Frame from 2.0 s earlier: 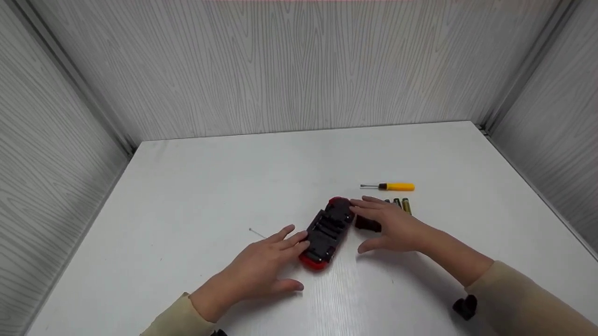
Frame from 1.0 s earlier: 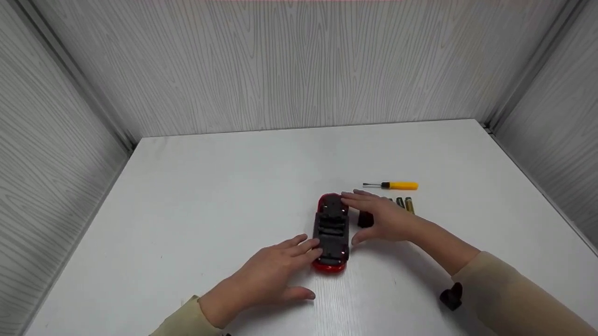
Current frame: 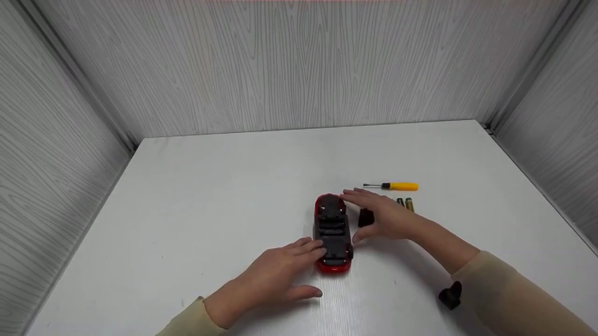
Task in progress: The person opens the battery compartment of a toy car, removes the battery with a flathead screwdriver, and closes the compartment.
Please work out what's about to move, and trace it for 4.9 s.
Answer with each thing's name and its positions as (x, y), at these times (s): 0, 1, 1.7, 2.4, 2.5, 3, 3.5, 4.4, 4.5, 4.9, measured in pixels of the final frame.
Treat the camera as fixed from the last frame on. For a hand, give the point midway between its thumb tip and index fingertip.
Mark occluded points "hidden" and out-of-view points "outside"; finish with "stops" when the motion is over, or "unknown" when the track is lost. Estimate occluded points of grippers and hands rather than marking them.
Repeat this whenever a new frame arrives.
black battery cover: (366, 218) (366, 218) (371, 219) (372, 219) (370, 219) (366, 215) (356, 210) (339, 218) (337, 219) (333, 222)
left hand: (320, 266) (320, 235) stops
right hand: (342, 213) (370, 208) (369, 213) (370, 216) (369, 216) (368, 206) (361, 198) (342, 205) (340, 206) (336, 209)

